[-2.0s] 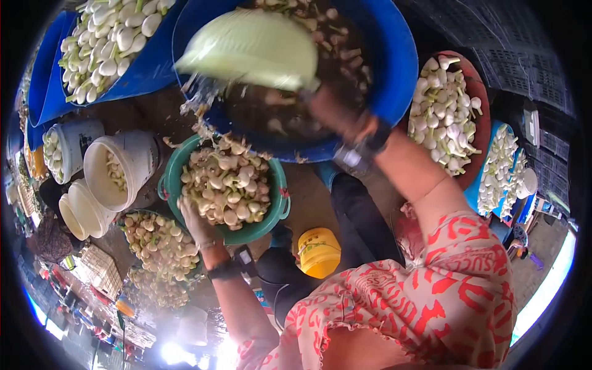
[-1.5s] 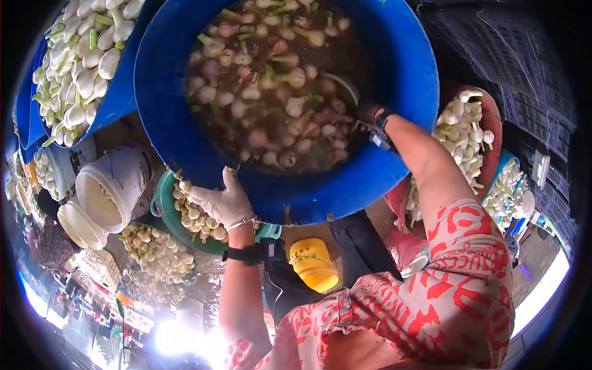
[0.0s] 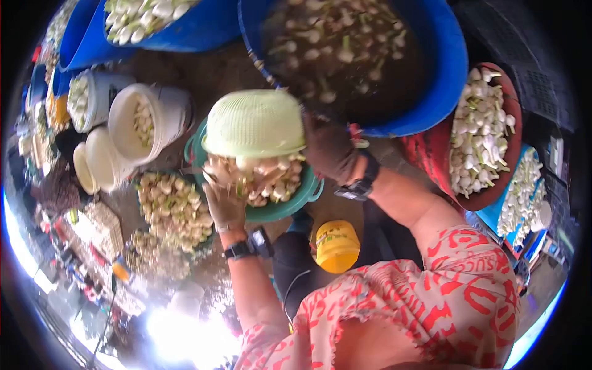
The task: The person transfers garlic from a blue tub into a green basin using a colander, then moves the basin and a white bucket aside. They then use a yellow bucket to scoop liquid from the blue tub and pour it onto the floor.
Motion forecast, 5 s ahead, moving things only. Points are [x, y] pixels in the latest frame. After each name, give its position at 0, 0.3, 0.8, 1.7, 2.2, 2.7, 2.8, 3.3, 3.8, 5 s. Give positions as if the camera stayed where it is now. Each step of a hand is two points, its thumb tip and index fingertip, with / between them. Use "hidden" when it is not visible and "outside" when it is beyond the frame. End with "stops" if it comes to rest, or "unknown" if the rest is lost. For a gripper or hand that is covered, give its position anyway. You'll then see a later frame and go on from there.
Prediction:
pale green colander: [254, 125] [337, 8] [369, 6] [316, 18] [264, 92] outside [400, 12] [311, 49] [312, 31] [398, 3]
left hand: [205, 185]/[218, 170] [234, 126]/[219, 119] [284, 62]/[251, 59] [283, 57]/[252, 57] [175, 147]/[197, 122] [262, 76]/[244, 80] [277, 59]/[256, 64] [273, 63]/[256, 66] [270, 63]/[257, 63] [275, 64]/[254, 71]
right hand: [310, 142]/[306, 111] [372, 50]/[377, 52] [368, 22]/[366, 29] [335, 41]/[332, 47] [315, 113]/[320, 81] [405, 25]/[412, 15] [412, 33]/[422, 23] [330, 63]/[328, 59] [336, 49]/[331, 53] [419, 31]/[424, 22]

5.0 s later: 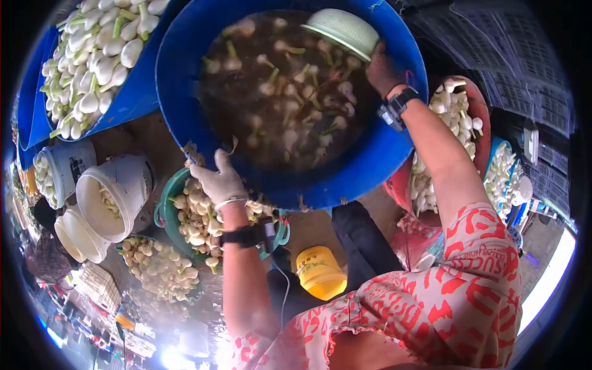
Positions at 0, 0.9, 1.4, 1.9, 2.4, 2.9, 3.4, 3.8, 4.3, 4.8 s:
pale green colander: [342, 33] [256, 134] [281, 135] [202, 233] [247, 93] [269, 45] [236, 99] [264, 135] [242, 189] [190, 254]
left hand: [210, 159]/[193, 164] [214, 154]/[196, 161] [244, 162]/[205, 161] [173, 262]/[175, 242] [180, 213]/[175, 208] [213, 149]/[184, 159] [213, 152]/[185, 158] [213, 149]/[187, 155] [179, 268]/[179, 234] [178, 271]/[186, 258]
right hand: [369, 66]/[376, 51] [282, 132]/[281, 130] [315, 154]/[309, 156] [237, 248]/[230, 228] [292, 147]/[295, 128] [287, 59]/[293, 51] [263, 102]/[261, 97] [295, 144]/[295, 149] [274, 235]/[275, 215] [234, 252]/[221, 230]

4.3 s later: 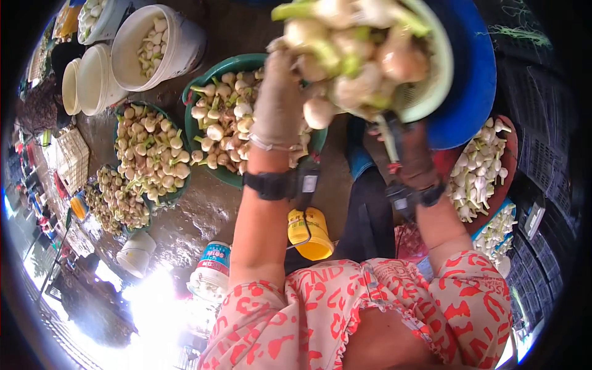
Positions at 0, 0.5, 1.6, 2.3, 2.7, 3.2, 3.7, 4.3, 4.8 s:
pale green colander: [379, 55] [259, 93] [404, 80] [392, 72] [323, 81] [289, 60] [376, 6] [359, 60] [394, 68]
left hand: [291, 60]/[300, 43] [193, 136]/[204, 134] [348, 44]/[311, 30] [370, 49]/[333, 32] [272, 90]/[283, 73] [217, 107]/[225, 101] [349, 40]/[308, 34] [344, 44]/[308, 34] [350, 41]/[312, 33]
right hand: [382, 111]/[383, 100] [310, 120]/[318, 86] [424, 91]/[417, 86] [423, 98]/[412, 103] [353, 140]/[364, 113] [334, 106]/[347, 76] [398, 27]/[401, 20] [386, 70]/[381, 64] [415, 101]/[411, 105]

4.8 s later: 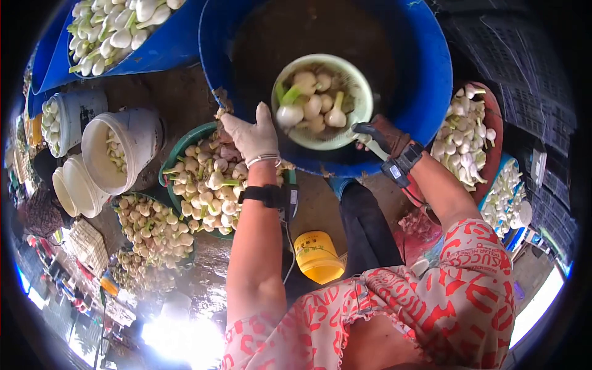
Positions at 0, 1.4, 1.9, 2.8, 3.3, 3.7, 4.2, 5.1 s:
pale green colander: [322, 102] [372, 67] [393, 39] [356, 8] [204, 184] [274, 107] [138, 194] [334, 40]
left hand: [259, 106]/[224, 113] [268, 100]/[222, 100] [267, 102]/[222, 102] [273, 101]/[238, 93] [178, 237]/[179, 227] [290, 141]/[243, 132] [289, 159]/[239, 142] [274, 113]/[229, 118]
right hand: [354, 129]/[353, 132] [372, 103]/[369, 107] [374, 77]/[370, 80] [354, 61]/[348, 65] [280, 184]/[282, 158] [313, 109]/[314, 102] [312, 122]/[312, 116] [358, 79]/[360, 75]

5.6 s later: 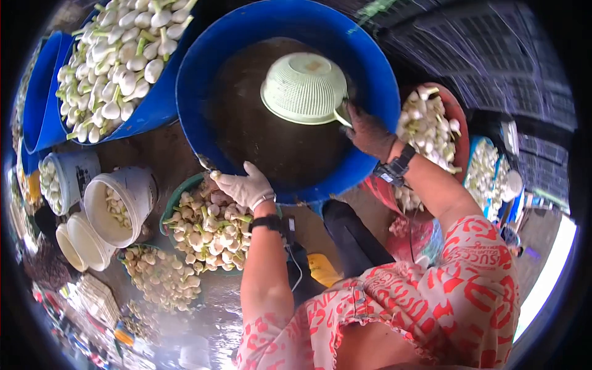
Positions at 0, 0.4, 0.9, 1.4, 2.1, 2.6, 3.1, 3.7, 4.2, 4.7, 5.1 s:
pale green colander: [304, 88] [336, 150] [332, 142] [188, 22] hidden hidden [129, 6] stops
left hand: [246, 164]/[213, 174] [247, 166]/[220, 176] [240, 165]/[213, 174] [242, 165]/[212, 175] [239, 241]/[239, 237] [244, 270]/[246, 267] [236, 304]/[227, 294] [234, 328]/[232, 325] outside [237, 308]/[240, 304] [247, 300]/[251, 296]
right hand: [346, 129]/[346, 109] [368, 202]/[366, 185] [368, 191]/[366, 172] [207, 60]/[212, 38] [256, 197]/[261, 194] [301, 190]/[300, 186] [227, 298]/[227, 294] [223, 327]/[223, 321] [231, 303]/[235, 300] [240, 284]/[246, 283] [252, 240]/[255, 240]

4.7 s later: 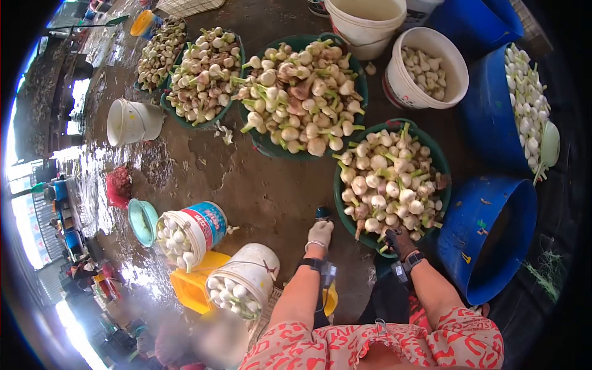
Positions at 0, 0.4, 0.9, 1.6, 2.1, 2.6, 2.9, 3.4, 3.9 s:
white bucket with some garlic: [134, 122] [134, 122] [134, 122] [134, 122] [134, 122] [126, 124] [130, 145] [129, 133] [129, 133]
left hand: [332, 223]/[330, 224] [342, 235]/[337, 236] [264, 213]/[266, 215] [167, 178]/[170, 180] [125, 130]/[138, 135] [126, 135]/[128, 134] [117, 163]/[119, 164] [167, 105]/[172, 106] [170, 98]/[173, 98]
right hand: [387, 230]/[387, 236] [435, 236]/[432, 238] [392, 238]/[393, 241] [306, 146]/[310, 152] [175, 86]/[179, 89] [113, 114]/[121, 108] [138, 112]/[144, 116] [218, 119]/[218, 122] [218, 112]/[222, 112]

